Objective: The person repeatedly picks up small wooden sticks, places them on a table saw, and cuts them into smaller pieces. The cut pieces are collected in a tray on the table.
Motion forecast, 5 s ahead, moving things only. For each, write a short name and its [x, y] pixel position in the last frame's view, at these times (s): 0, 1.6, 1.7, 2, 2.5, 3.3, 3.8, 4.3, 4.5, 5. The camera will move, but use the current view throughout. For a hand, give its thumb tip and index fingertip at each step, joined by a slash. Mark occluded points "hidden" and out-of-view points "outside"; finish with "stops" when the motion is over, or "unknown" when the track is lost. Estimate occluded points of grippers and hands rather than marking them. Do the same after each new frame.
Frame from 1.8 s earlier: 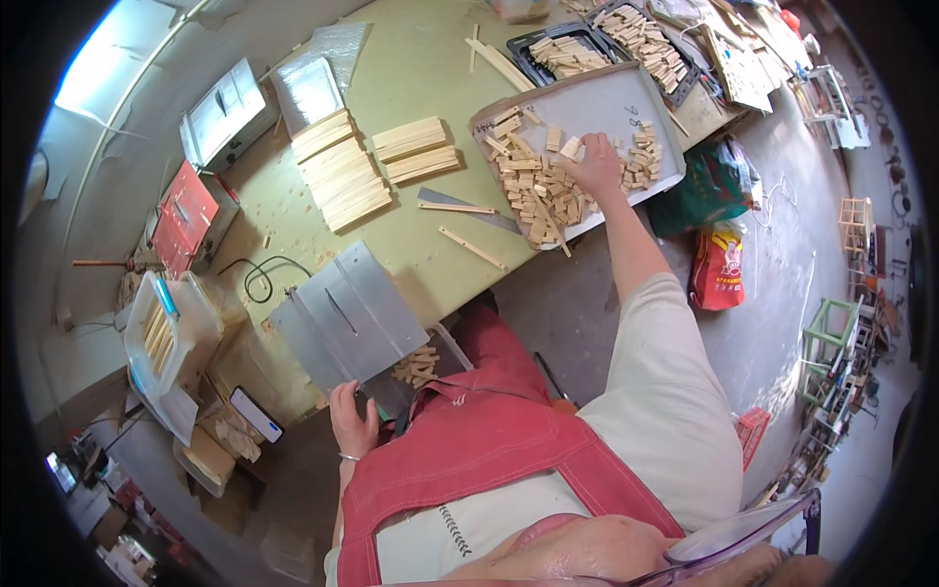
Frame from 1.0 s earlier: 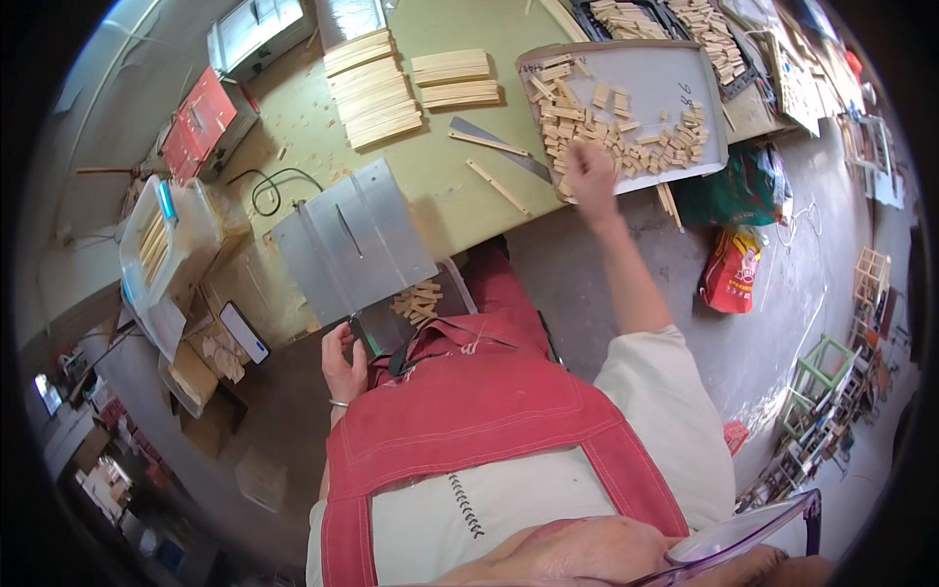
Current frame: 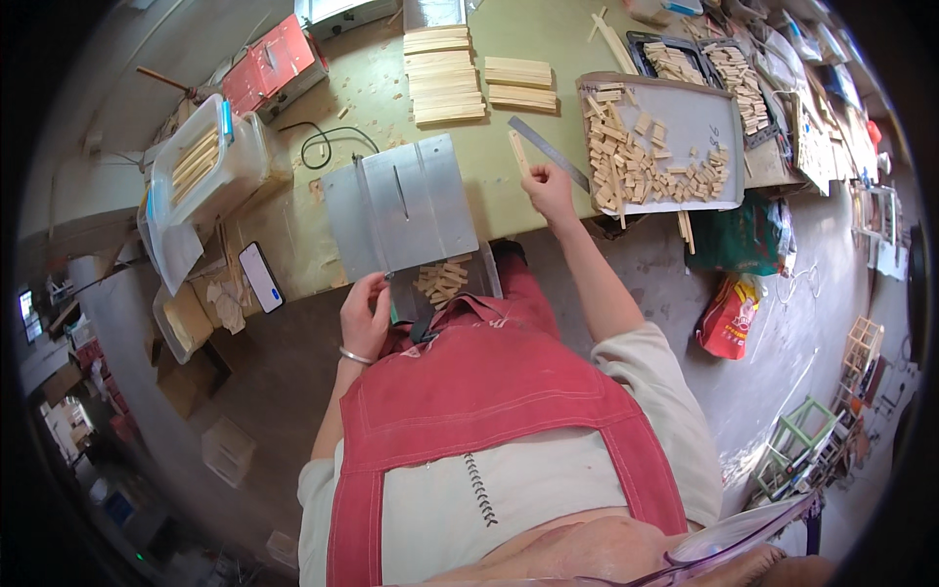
pair of thin wooden sticks: [521, 158] [438, 240] [440, 238] [439, 232] [438, 231] [429, 214] [431, 209] [431, 209] [430, 207] [430, 201]
left hand: [388, 290]/[385, 275] [411, 250]/[415, 241] [408, 251]/[406, 242] [415, 245]/[410, 237] [419, 243]/[414, 237] [398, 259]/[390, 253] stops
right hand: [524, 185]/[530, 176] [468, 241]/[466, 235] [470, 236]/[468, 231] [467, 225]/[468, 220] [451, 231]/[452, 226] [441, 212]/[442, 212] [442, 206]/[445, 205] [441, 204]/[443, 206] [441, 202]/[442, 203] [441, 198]/[441, 197]

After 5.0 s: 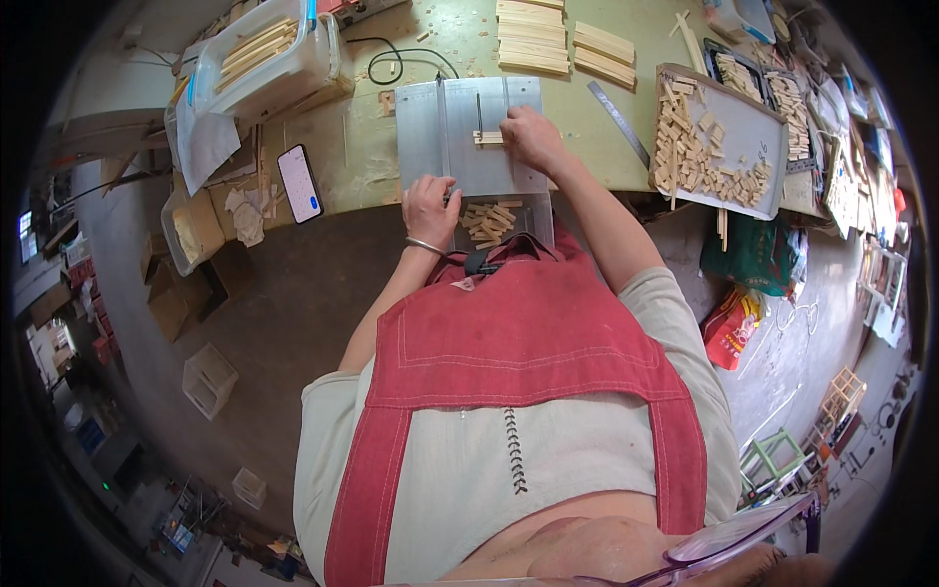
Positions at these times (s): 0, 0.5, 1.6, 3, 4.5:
pair of thin wooden sticks: [500, 138] [505, 151] [497, 179] [489, 176] [479, 167]
left hand: [458, 193]/[452, 185] [454, 192]/[449, 185] [479, 184]/[476, 172] [456, 179]/[454, 172] [462, 172]/[457, 160]
right hand: [509, 139]/[509, 138] [514, 154]/[518, 154] [527, 190]/[525, 177] [524, 178]/[527, 176] [498, 171]/[503, 170]

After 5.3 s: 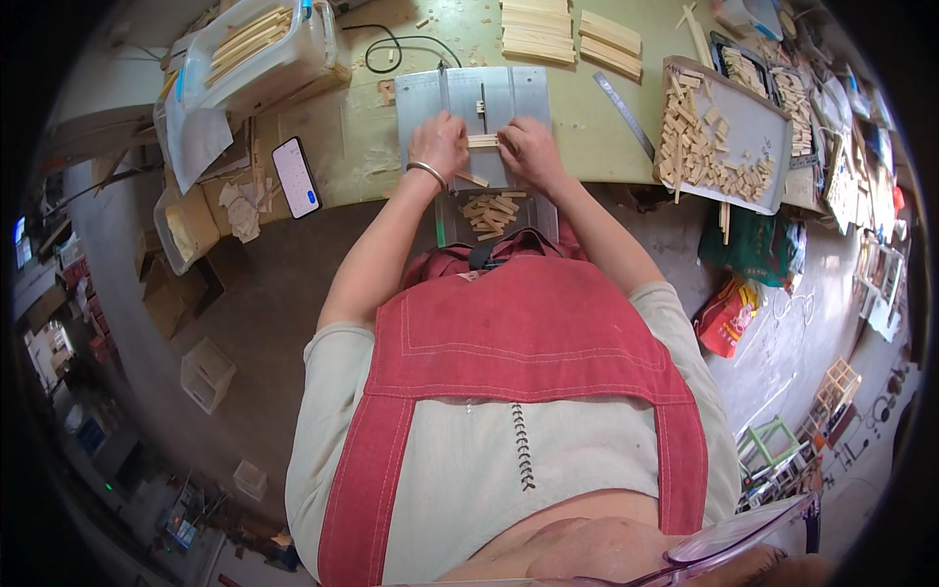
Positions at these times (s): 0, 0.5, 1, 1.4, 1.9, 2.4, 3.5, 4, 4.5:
pair of thin wooden sticks: [483, 141] [481, 122] [449, 158] [473, 166] [464, 203] hidden hidden hidden hidden
left hand: [459, 145]/[458, 135] [458, 128]/[458, 120] [441, 170]/[462, 151] [465, 174]/[465, 168] [472, 215]/[466, 217] [459, 218]/[455, 200] [406, 246]/[404, 237] [408, 247]/[404, 238] [396, 287]/[391, 281]
right hand: [501, 145]/[503, 140] [502, 125]/[505, 118] [560, 165]/[564, 165] [573, 187]/[576, 185] [578, 194]/[581, 193] [576, 187]/[582, 185] [583, 178]/[587, 169] [615, 187]/[621, 178] [619, 99]/[627, 80]

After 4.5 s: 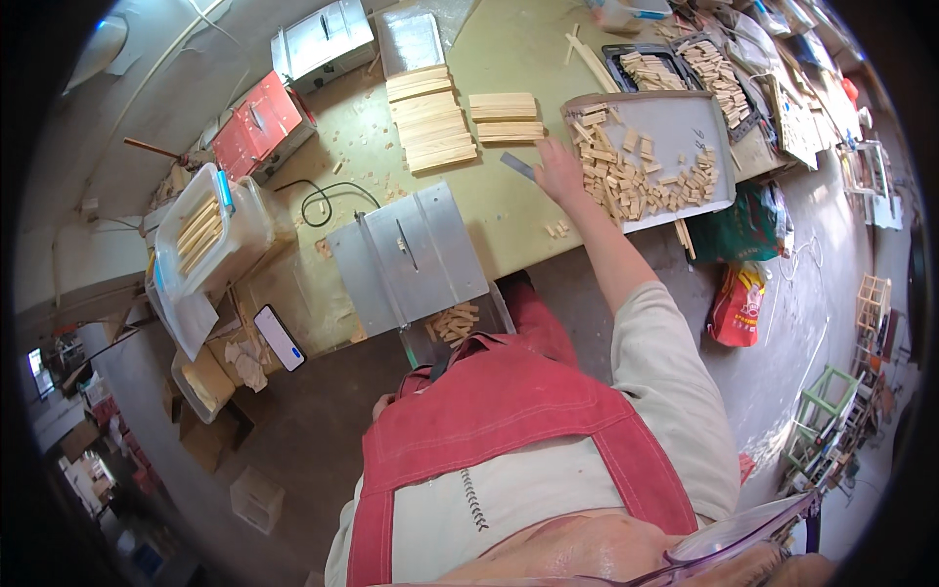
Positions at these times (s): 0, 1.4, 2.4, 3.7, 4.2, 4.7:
bundle of flat wooden sticks: [509, 132] [509, 132] [510, 150] [508, 149] [517, 177] [421, 305]
left hand: [402, 399]/[397, 394] [404, 413]/[401, 410] [405, 410]/[403, 407] [405, 411]/[404, 408] [381, 396]/[379, 390] [379, 335]/[373, 323]
right hand: [537, 167]/[537, 145] [521, 141]/[518, 131] [524, 168]/[523, 144] [522, 164]/[523, 142] [531, 202]/[532, 176] [455, 296]/[440, 274]

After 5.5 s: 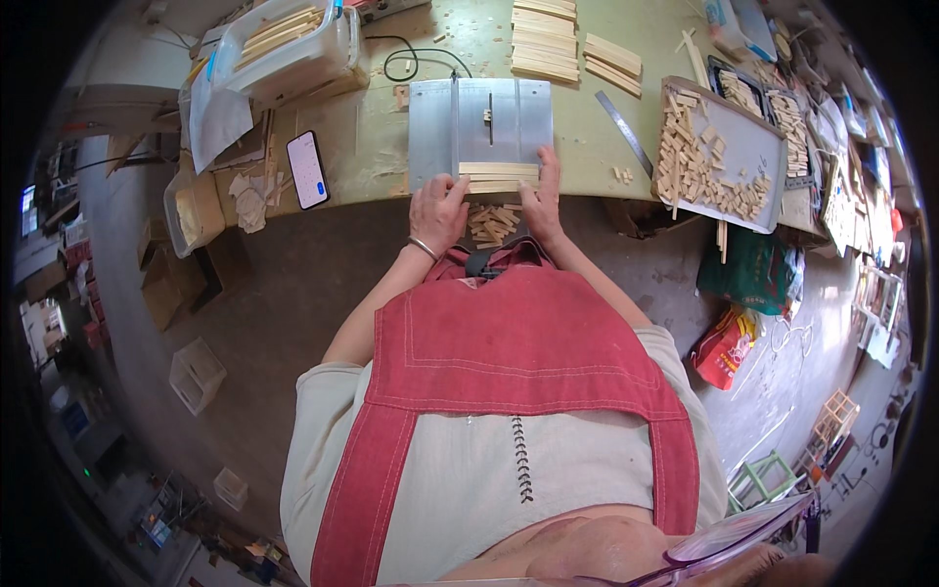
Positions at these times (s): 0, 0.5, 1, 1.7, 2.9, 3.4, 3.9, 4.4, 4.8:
bundle of flat wooden sticks: [497, 178] [494, 177] [493, 176] [495, 176] [495, 132] [506, 123] [513, 166] [483, 179] [488, 167]
left hand: [463, 204]/[468, 177] [463, 191]/[463, 163] [463, 191]/[464, 163] [464, 190]/[464, 164] [465, 146]/[463, 126] [466, 148]/[464, 122] [467, 224]/[468, 197] [469, 193]/[470, 169] [470, 183]/[468, 161]
right hand: [523, 183]/[541, 149] [517, 185]/[531, 150] [511, 189]/[524, 152] [527, 191]/[526, 159] [523, 141]/[524, 122] [527, 136]/[527, 111] [528, 180]/[529, 157] [495, 191]/[492, 167] [503, 181]/[501, 156]

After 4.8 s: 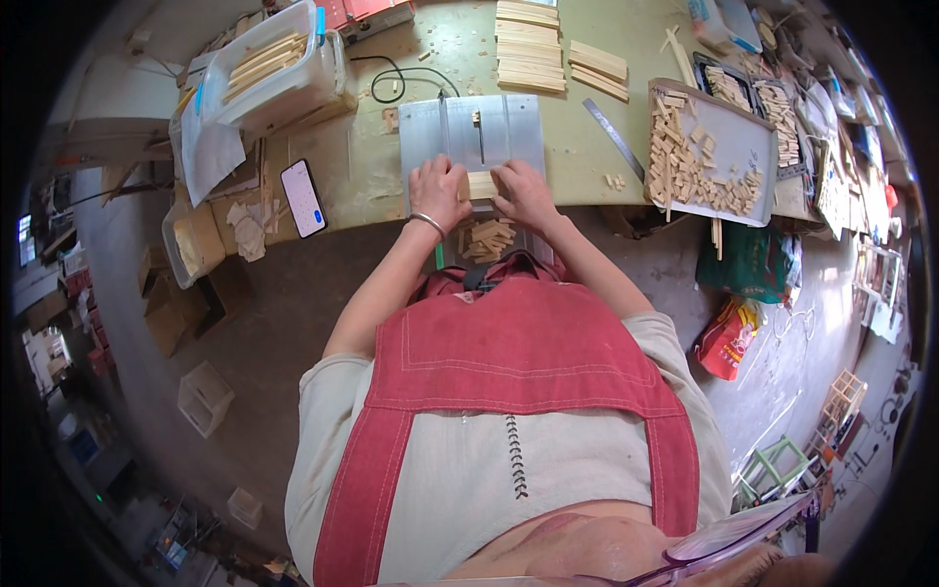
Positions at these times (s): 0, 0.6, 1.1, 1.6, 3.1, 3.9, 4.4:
bundle of flat wooden sticks: [481, 185] [475, 155] [494, 146] [699, 135] hidden hidden hidden
bundle of flat wooden sticks: [599, 79] [599, 79] [599, 79] [599, 79] [582, 78] [586, 85] [594, 102]
left hand: [464, 202]/[461, 180] [460, 171]/[458, 148] [454, 196]/[456, 167] [440, 227]/[439, 200] [402, 265]/[395, 241] [402, 268]/[395, 244] [401, 257]/[394, 235]
right hand: [497, 198]/[494, 173] [492, 169]/[491, 145] [499, 157]/[505, 135] [691, 141]/[707, 134] [601, 82]/[599, 75] [601, 104]/[602, 86] [602, 126]/[609, 106]

